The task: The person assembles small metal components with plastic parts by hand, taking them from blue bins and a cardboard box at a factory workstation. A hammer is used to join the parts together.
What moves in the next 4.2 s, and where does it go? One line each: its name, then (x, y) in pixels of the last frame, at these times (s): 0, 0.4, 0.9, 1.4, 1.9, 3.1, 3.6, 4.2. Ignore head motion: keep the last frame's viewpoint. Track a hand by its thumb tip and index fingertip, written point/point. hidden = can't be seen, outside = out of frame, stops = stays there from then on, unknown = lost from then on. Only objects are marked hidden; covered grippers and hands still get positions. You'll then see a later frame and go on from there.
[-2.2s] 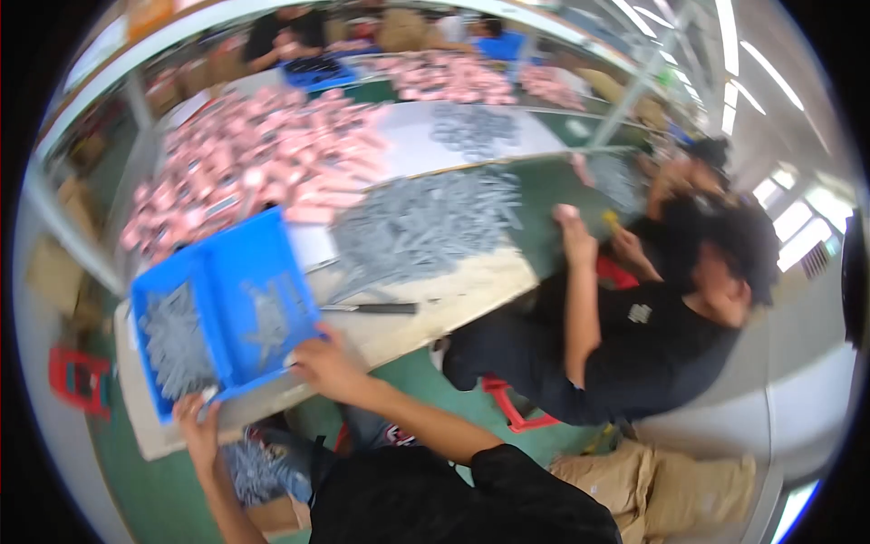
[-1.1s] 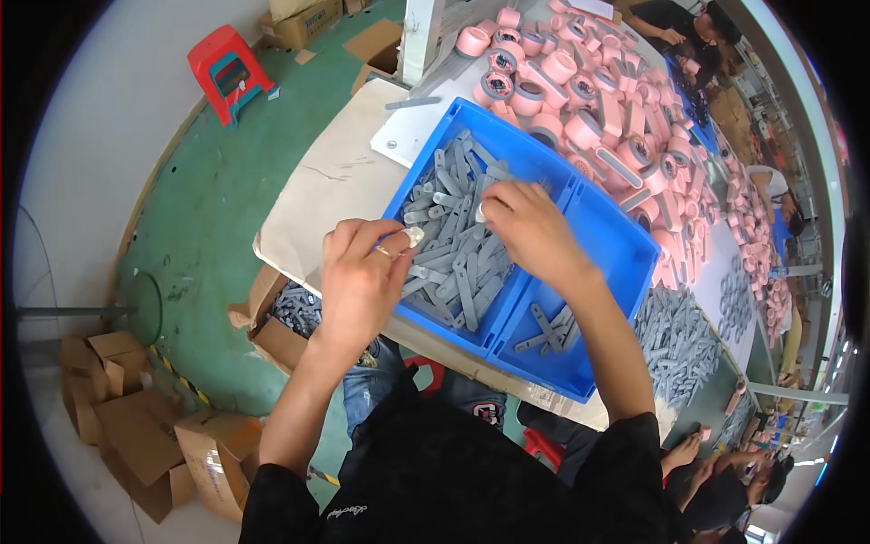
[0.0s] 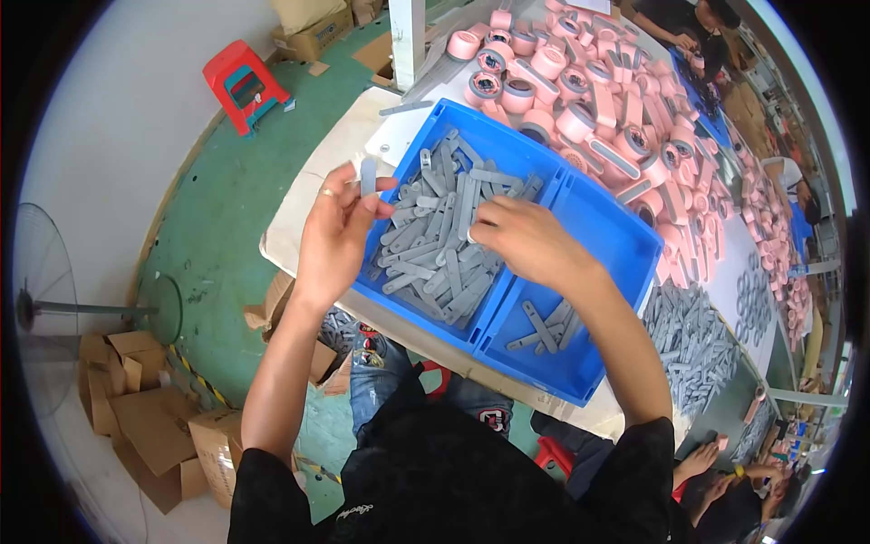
bunch of gray strips: (478, 228) (579, 204) (527, 182) (532, 183) (508, 199) (570, 231) (614, 277) (639, 312)
bunch of gray strips: (368, 178) (467, 189) (462, 186) (423, 180) (344, 212) (429, 228) (444, 255) (489, 259)
left hand: (374, 198)/(372, 166) (478, 208)/(454, 192) (479, 210)/(451, 190) (434, 175)/(429, 175) (354, 201)/(371, 226) (460, 243)/(433, 232) (459, 268)/(435, 264) (512, 288)/(487, 268)
right hand: (501, 241)/(491, 238) (572, 216)/(570, 187) (523, 192)/(520, 172) (518, 196)/(520, 176) (507, 222)/(516, 200) (558, 228)/(554, 218) (601, 290)/(590, 270) (609, 305)/(609, 291)

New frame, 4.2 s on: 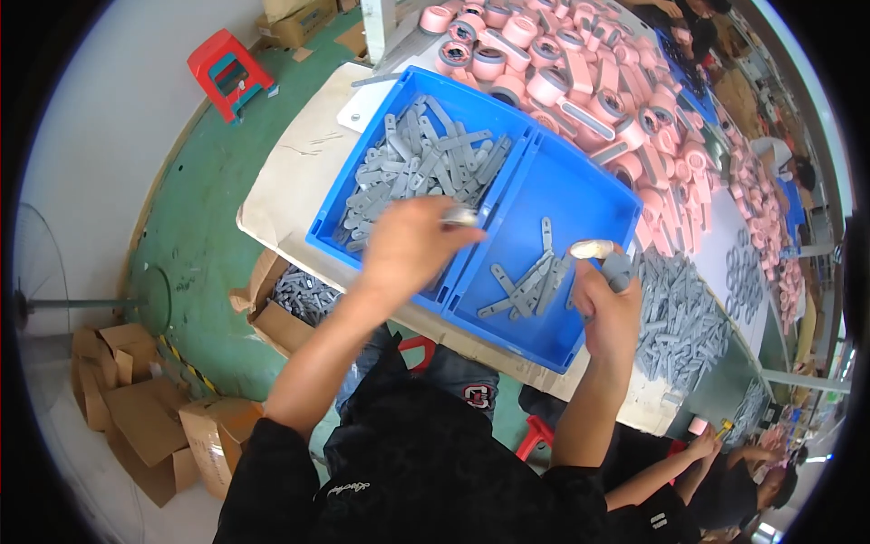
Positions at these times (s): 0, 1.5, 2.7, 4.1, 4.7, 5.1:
bunch of gray strips: (617, 269) (566, 263) (514, 217) hidden hidden hidden
bunch of gray strips: (455, 218) (466, 249) hidden hidden hidden hidden
left hand: (479, 246)/(454, 228) (504, 263)/(495, 259) (494, 201)/(516, 187) (339, 203)/(330, 183) (397, 189)/(387, 177) (410, 187)/(402, 177)
right hand: (584, 261)/(583, 247) (556, 251)/(538, 249) (550, 212)/(528, 179) (622, 214)/(625, 196) (462, 171)/(446, 161) (491, 158)/(487, 136)

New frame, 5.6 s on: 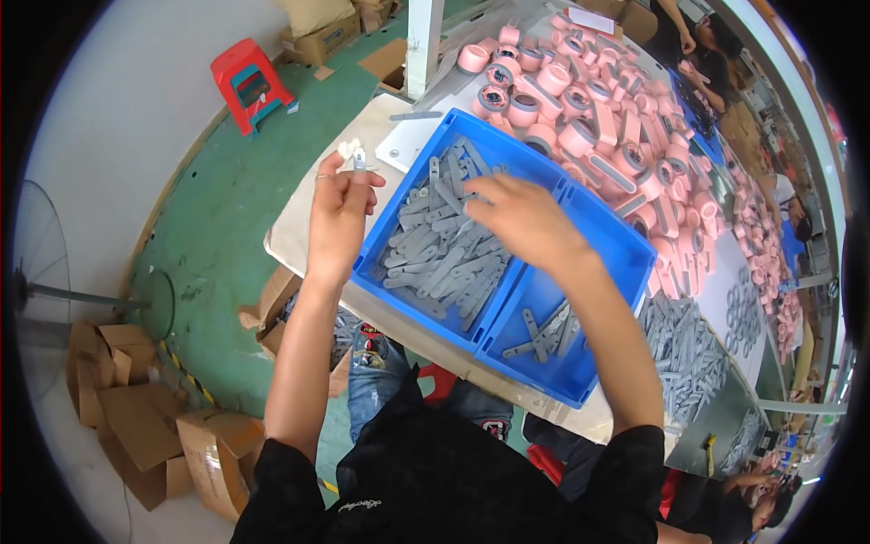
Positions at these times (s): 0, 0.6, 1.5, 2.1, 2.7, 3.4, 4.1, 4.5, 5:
bunch of gray strips: (563, 203) (605, 215) (590, 200) (580, 190) (585, 189) (533, 171) hidden hidden hidden
bunch of gray strips: (359, 163) (468, 186) (350, 246) (376, 196) (403, 150) (354, 232) hidden hidden hidden
left hand: (380, 175)/(365, 163) (478, 202)/(458, 196) (360, 224)/(383, 228) (434, 182)/(424, 182) (438, 144)/(426, 148) (369, 219)/(383, 232) (516, 311)/(508, 273) (372, 298)/(349, 277) (379, 290)/(366, 268)
right hand: (494, 217)/(489, 210) (594, 200)/(566, 206) (495, 186)/(511, 178) (585, 180)/(578, 174) (579, 182)/(570, 171) (518, 152)/(530, 169) (588, 288)/(592, 261) (425, 283)/(419, 270) (443, 276)/(436, 249)

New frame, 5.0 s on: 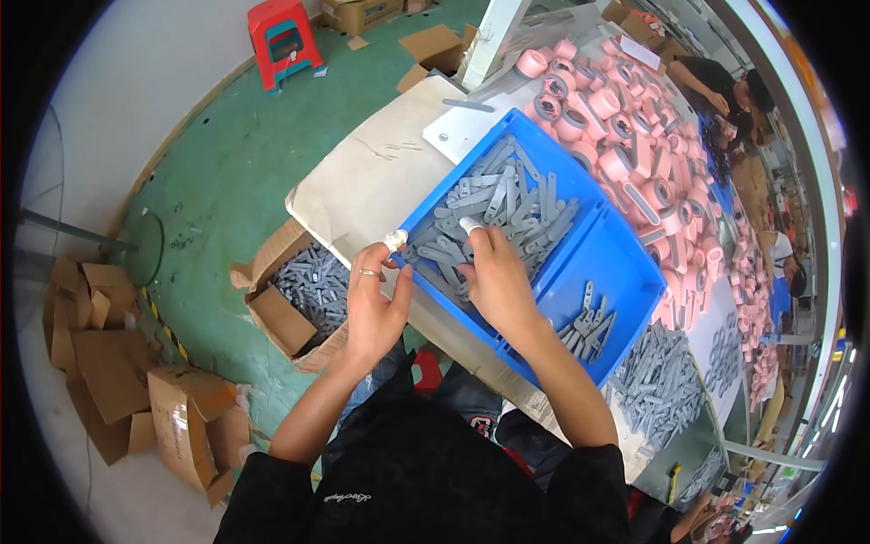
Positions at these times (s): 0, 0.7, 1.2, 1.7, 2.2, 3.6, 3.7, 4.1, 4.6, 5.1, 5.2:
bunch of gray strips: hidden hidden (400, 195) (386, 233) (495, 232) (386, 252) (386, 252) (393, 249) (395, 244) (410, 229) (427, 227)
bunch of gray strips: hidden hidden hidden hidden hidden hidden hidden hidden (492, 202) (549, 202) (561, 222)
left hand: (408, 272)/(400, 246) (466, 250)/(453, 211) (415, 184)/(408, 169) (408, 232)/(413, 230) (510, 235)/(512, 219) (408, 249)/(411, 248) (408, 249)/(410, 248) (409, 248)/(403, 239) (414, 240)/(413, 236) (430, 224)/(438, 226) (437, 231)/(435, 224)
right hand: (471, 268)/(471, 241) (486, 270)/(487, 230) (538, 256)/(538, 226) (498, 285)/(487, 277) (523, 248)/(515, 236) (480, 281)/(488, 270) (487, 273)/(495, 263) (538, 227)/(545, 216) (496, 212)/(492, 202) (553, 202)/(548, 192) (541, 233)/(546, 214)

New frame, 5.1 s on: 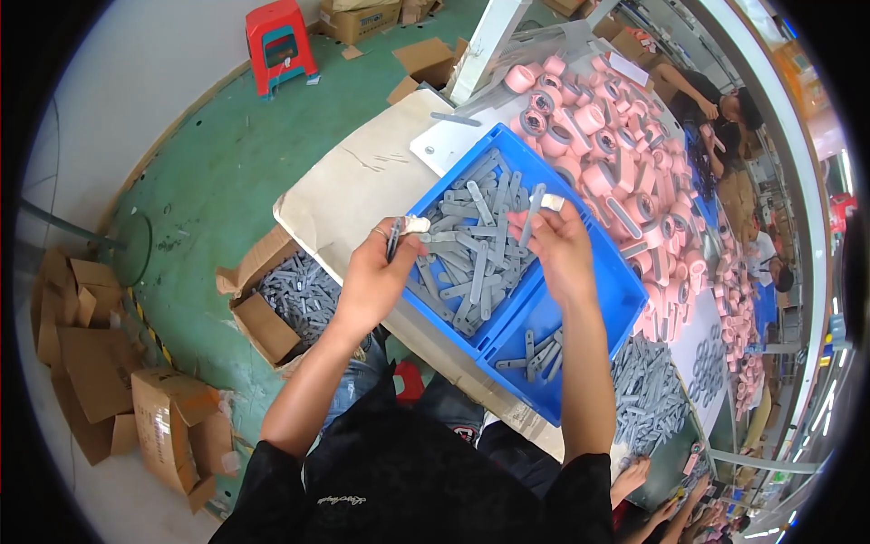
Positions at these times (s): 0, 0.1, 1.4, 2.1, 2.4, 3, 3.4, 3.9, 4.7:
bunch of gray strips: (394, 239) (411, 238) (470, 221) (383, 208) (351, 236) (377, 278) (373, 285) (358, 255) (401, 293)
bunch of gray strips: (531, 216) (543, 236) (548, 242) (573, 340) hidden hidden hidden hidden hidden
bunch of gray strips: hidden hidden hidden hidden hidden (531, 203) (487, 202) (562, 219) (518, 191)
left hand: (414, 235)/(421, 238) (421, 242)/(419, 236) (506, 245)/(494, 226) (411, 208)/(420, 212) (378, 228)/(384, 226) (402, 273)/(396, 263) (401, 278)/(394, 259) (376, 240)/(402, 257) (414, 287)/(415, 282)
right hand: (535, 216)/(531, 206) (524, 246)/(529, 228) (538, 230)/(530, 240) (571, 338)/(593, 314) (544, 220)/(553, 213) (537, 211)/(529, 195) (481, 213)/(496, 203) (540, 219)/(541, 205) (518, 191)/(525, 189)

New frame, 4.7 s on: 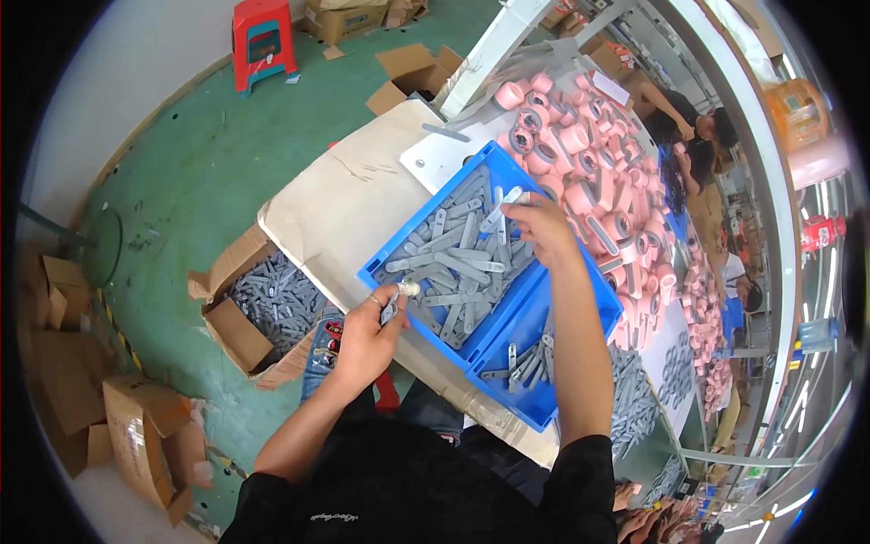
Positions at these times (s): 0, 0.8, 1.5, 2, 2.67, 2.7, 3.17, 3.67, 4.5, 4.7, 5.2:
bunch of gray strips: (390, 307) (435, 217) (441, 244) (305, 288) (331, 306) (334, 306) (366, 320) (357, 323) (415, 275) (419, 267) (453, 249)
bunch of gray strips: (503, 208) (493, 243) (489, 267) hidden hidden hidden hidden hidden hidden hidden hidden
bunch of gray strips: hidden hidden hidden (526, 201) (539, 203) (538, 208) (524, 226) (508, 245) (550, 238) (561, 280) (560, 310)
left hand: (404, 302)/(403, 296) (478, 234)/(465, 232) (470, 250)/(470, 246) (296, 256)/(322, 272) (357, 292)/(367, 287) (362, 292)/(370, 286) (391, 308)/(387, 298) (380, 308)/(376, 299) (389, 275)/(408, 257) (398, 270)/(413, 257) (469, 273)/(463, 241)
right hand: (504, 208)/(510, 206) (495, 230)/(495, 236) (504, 245)/(493, 265) (521, 203)/(523, 191) (527, 218)/(521, 213) (528, 218)/(523, 214) (478, 250)/(488, 234) (493, 256)/(502, 242) (549, 232)/(546, 209) (579, 266)/(578, 244) (576, 281)/(567, 277)

